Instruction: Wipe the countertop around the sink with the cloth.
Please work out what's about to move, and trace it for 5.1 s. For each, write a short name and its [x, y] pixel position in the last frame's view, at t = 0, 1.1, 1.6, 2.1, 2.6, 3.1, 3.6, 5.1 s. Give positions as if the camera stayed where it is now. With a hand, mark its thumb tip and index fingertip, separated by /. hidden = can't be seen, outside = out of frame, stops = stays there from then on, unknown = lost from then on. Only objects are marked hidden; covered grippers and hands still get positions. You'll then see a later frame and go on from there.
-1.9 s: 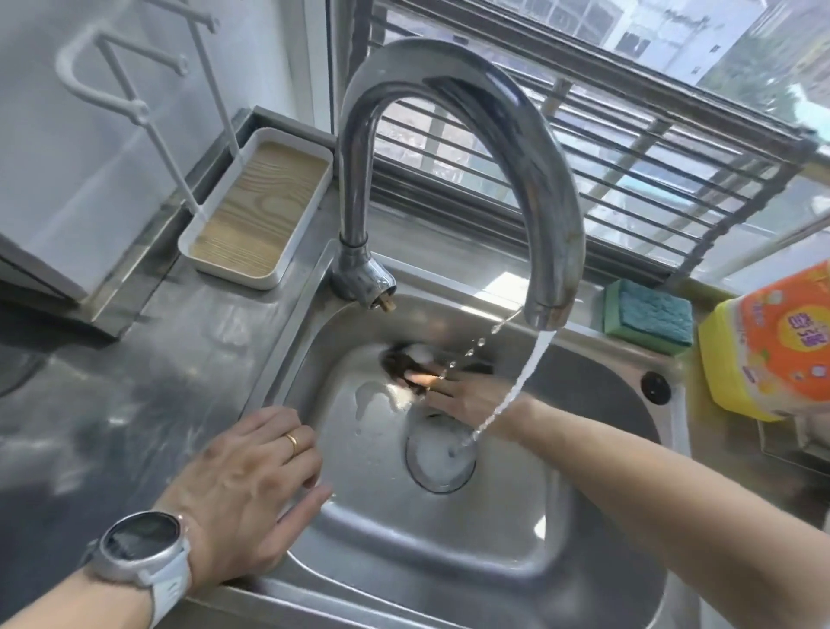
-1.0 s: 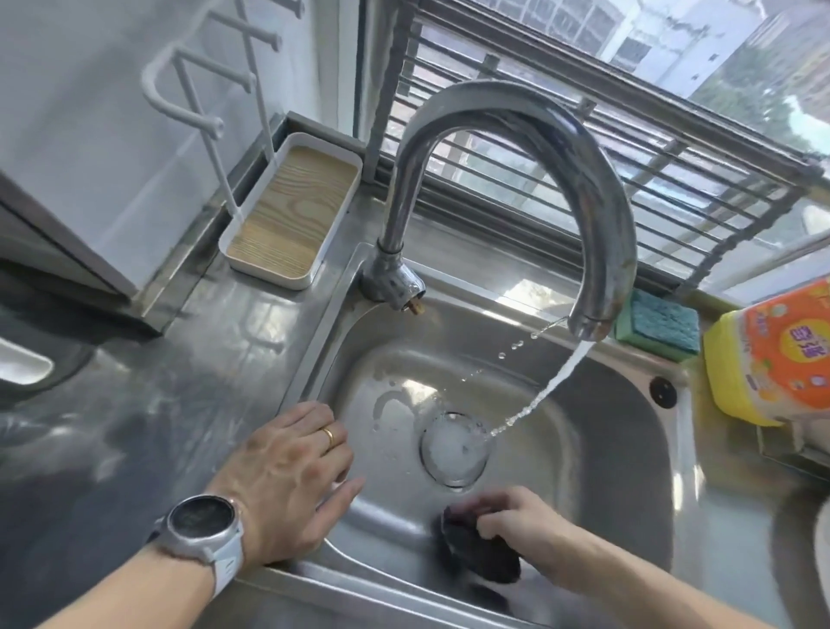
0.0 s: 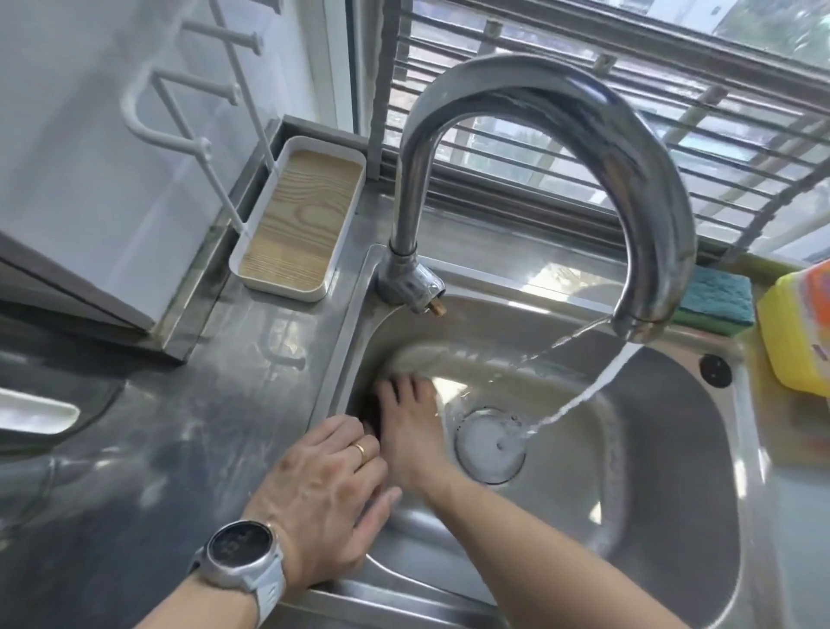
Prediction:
dark brown cloth: [372, 407] [524, 429] [533, 340] [470, 370] [416, 395] [443, 557] [383, 523] [599, 431]
left hand: [394, 483]/[367, 488] [485, 413]/[481, 418] [537, 359]/[547, 390] [519, 387]/[550, 402] [397, 399]/[408, 397] [346, 424]/[361, 433] [356, 421]/[369, 430] [367, 422]/[375, 431]
right hand: [368, 421]/[382, 400] [534, 358]/[510, 393] [530, 364]/[521, 379] [521, 408]/[528, 424] [441, 347]/[424, 358] [441, 536]/[419, 546] [386, 513]/[370, 505] [613, 461]/[581, 424]

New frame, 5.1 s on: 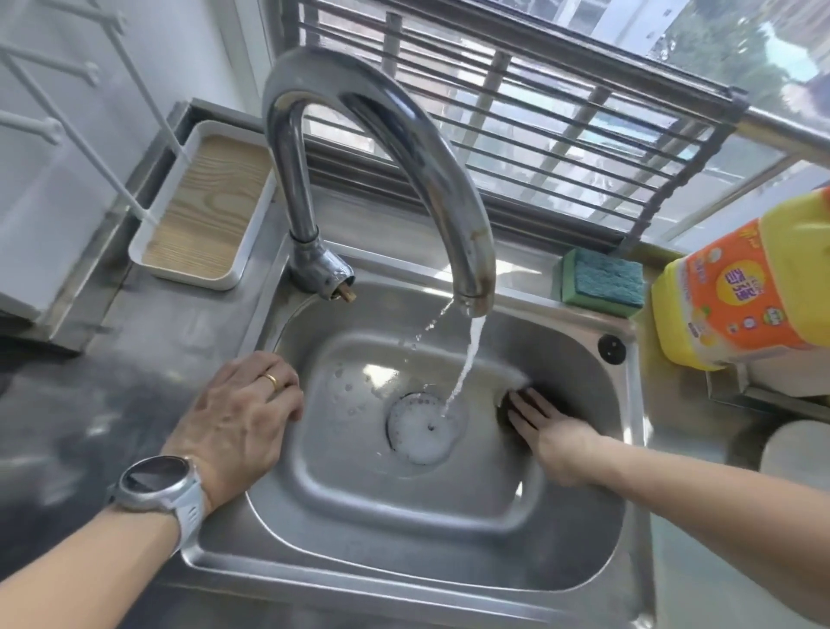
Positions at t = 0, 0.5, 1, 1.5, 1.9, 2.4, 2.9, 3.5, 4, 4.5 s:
dark brown cloth: [519, 409] [312, 467] [393, 353] [477, 382] [477, 519] [325, 381] [331, 420] [504, 499] hidden hidden
left hand: [278, 407]/[289, 416] [277, 413]/[286, 418] [278, 412]/[289, 419] [277, 413]/[287, 424] [275, 415]/[289, 424] [279, 409]/[285, 419] [282, 411]/[289, 421] [496, 431]/[500, 465] [597, 402]/[612, 434] [557, 404]/[564, 434]
right hand: [528, 436]/[504, 404] [331, 487]/[301, 440] [409, 380]/[393, 361] [501, 398]/[481, 374] [473, 538]/[474, 508] [317, 425]/[314, 395] [345, 422]/[341, 412] [508, 429]/[487, 470] [595, 402]/[571, 423] [556, 423]/[561, 435]

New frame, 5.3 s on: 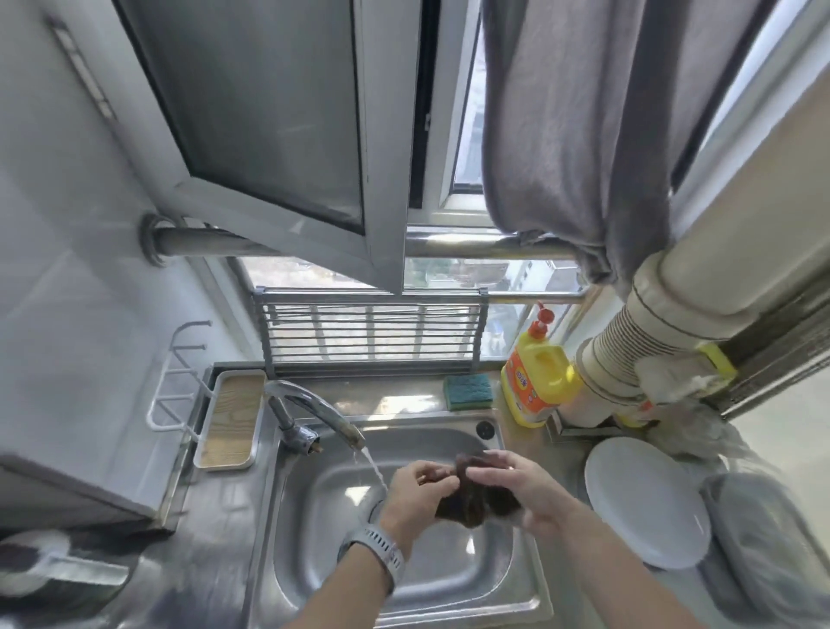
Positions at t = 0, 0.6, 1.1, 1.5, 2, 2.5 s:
dark brown cloth: [472, 490] [458, 437] [340, 432] [280, 425] [297, 407] [297, 407]
left hand: [455, 489]/[453, 480] [360, 438]/[363, 452] [246, 505]/[248, 495] [237, 471]/[235, 470] [309, 519]/[317, 523] [312, 470]/[320, 473]
right hand: [464, 480]/[470, 466] [572, 446]/[560, 424] [423, 377]/[421, 367] [365, 345]/[370, 346] [331, 501]/[325, 509] [307, 452]/[312, 450]

